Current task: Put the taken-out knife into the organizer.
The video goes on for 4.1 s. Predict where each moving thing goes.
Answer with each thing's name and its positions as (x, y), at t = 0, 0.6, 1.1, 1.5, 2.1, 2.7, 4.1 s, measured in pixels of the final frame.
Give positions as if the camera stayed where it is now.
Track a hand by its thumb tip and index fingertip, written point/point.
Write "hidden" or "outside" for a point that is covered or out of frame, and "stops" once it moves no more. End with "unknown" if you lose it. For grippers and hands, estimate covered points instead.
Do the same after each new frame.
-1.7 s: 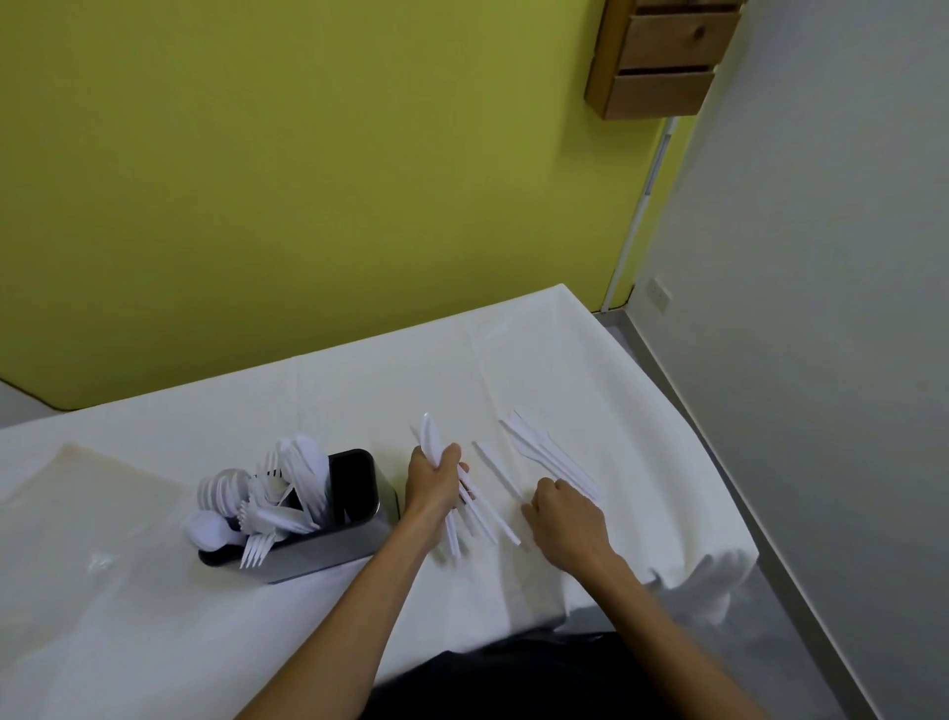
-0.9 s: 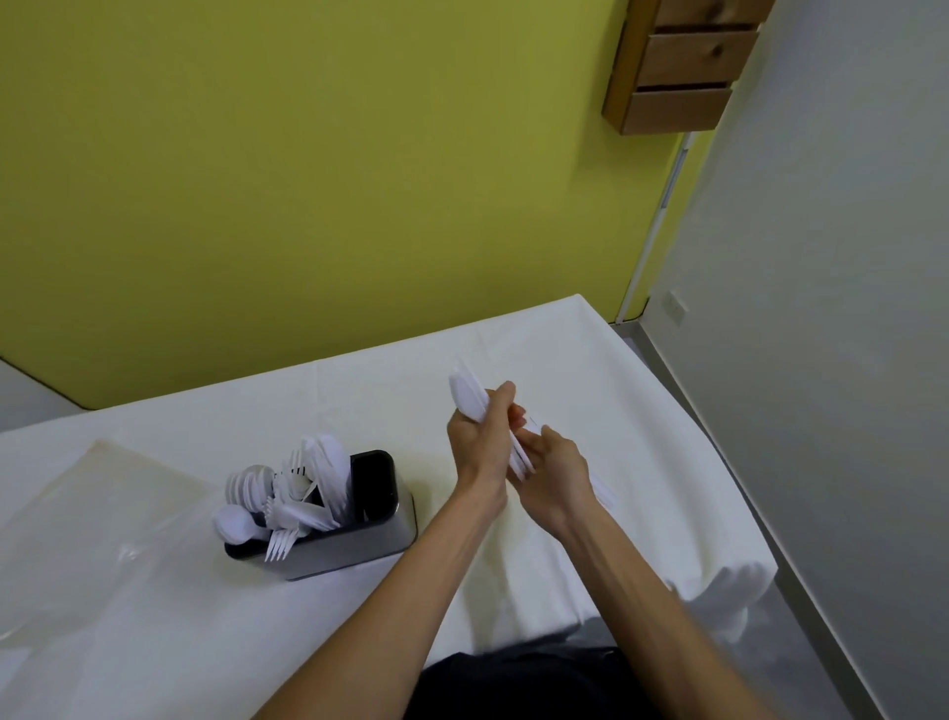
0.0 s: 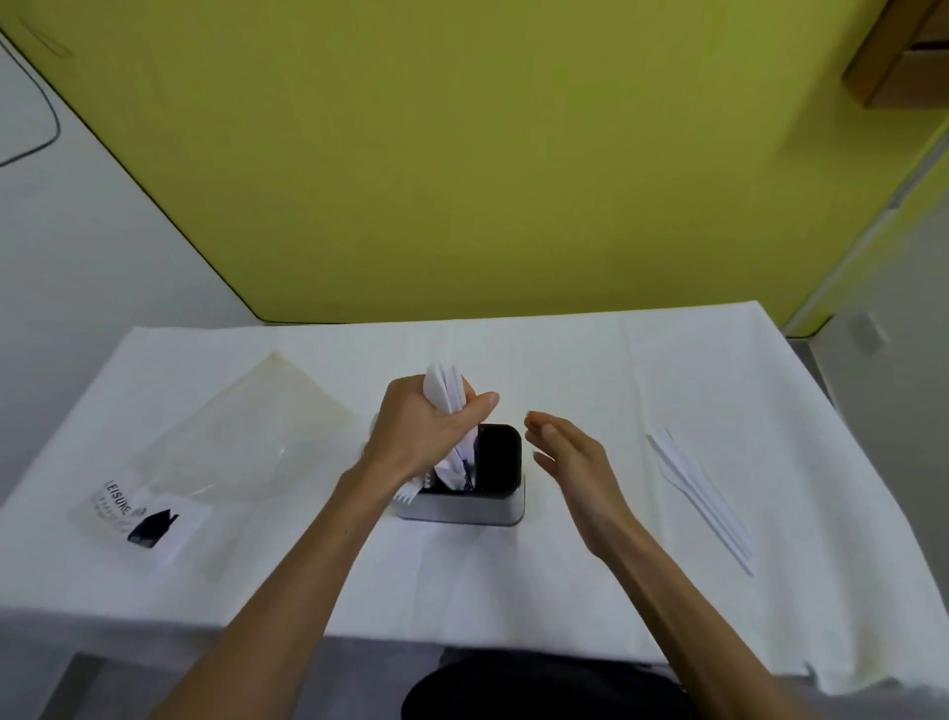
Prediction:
bunch of white plastic knives: (701, 497) (701, 497) (701, 497) (701, 497) (695, 503) (604, 484) (452, 372)
left hand: (495, 397)/(474, 416) (492, 417)/(468, 353) (484, 433)/(473, 387) (596, 417)/(586, 379) (636, 489)/(629, 501) (614, 465)/(622, 474) (499, 336)/(490, 379)
right hand: (544, 428)/(526, 415) (513, 443)/(501, 410) (511, 445)/(503, 410) (600, 445)/(597, 419) (719, 540)/(710, 542) (639, 525)/(654, 528) (540, 423)/(522, 418)

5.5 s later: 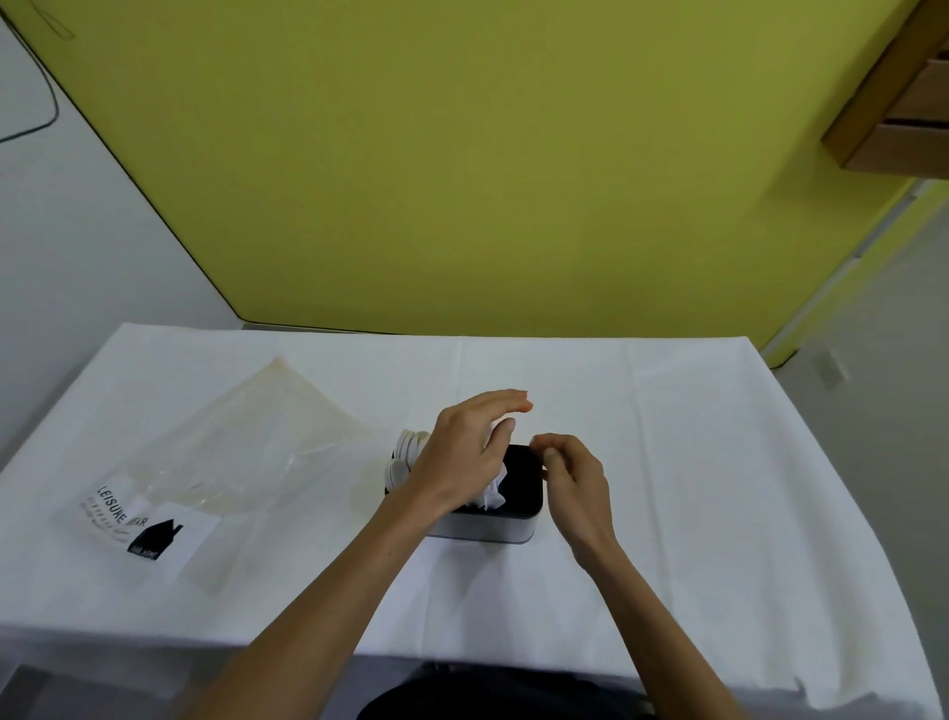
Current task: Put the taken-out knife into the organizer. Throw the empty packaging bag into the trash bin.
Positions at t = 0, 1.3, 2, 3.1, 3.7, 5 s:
single white plastic knife: hidden (564, 433) (498, 452) hidden hidden hidden
clear plastic packaging bag: (220, 468) (220, 468) (220, 468) (220, 468) (220, 468) (277, 494)
left hand: (503, 418)/(525, 403) (479, 413)/(499, 414) (450, 387)/(483, 383) (338, 367)/(403, 365) (128, 424)/(182, 427) (210, 407)/(249, 339)
right hand: (556, 455)/(534, 442) (563, 431)/(584, 432) (508, 467)/(519, 479) (487, 399)/(487, 397) (264, 478)/(283, 495) (414, 387)/(419, 383)

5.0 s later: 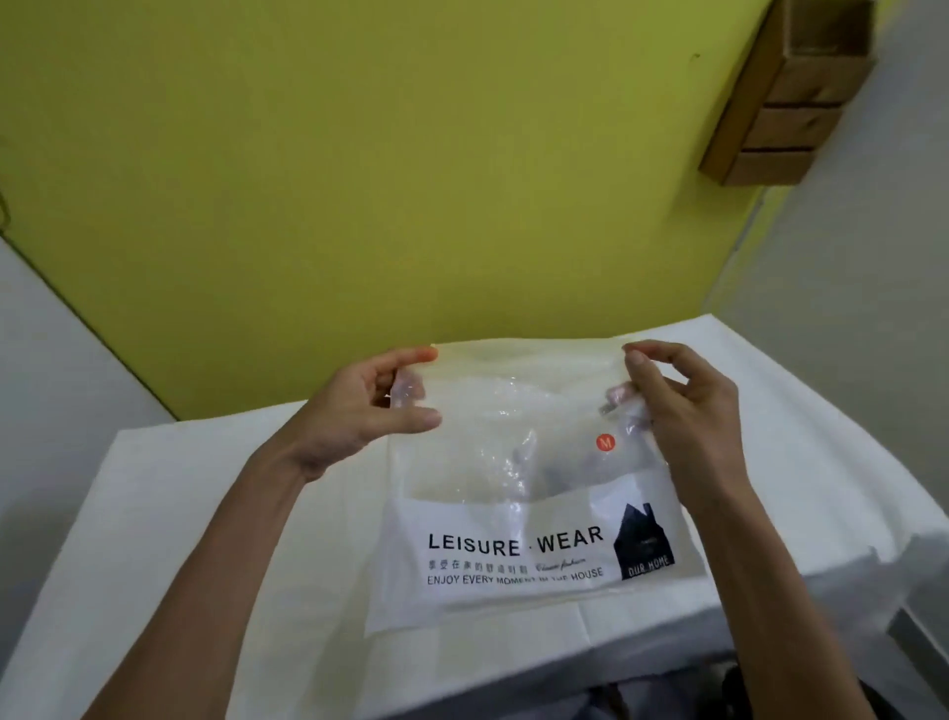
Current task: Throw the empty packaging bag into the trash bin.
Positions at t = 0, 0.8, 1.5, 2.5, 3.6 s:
clear plastic packaging bag: (526, 482) outside outside hidden hidden
gray and black cutlery organizer: (586, 463) (586, 463) (586, 463) (586, 463) (510, 428)
left hand: (443, 421)/(441, 361) outside outside (769, 507)/(771, 475) (494, 446)/(462, 371)
right hand: (634, 355)/(626, 355) outside outside (769, 508)/(764, 463) (535, 445)/(528, 389)

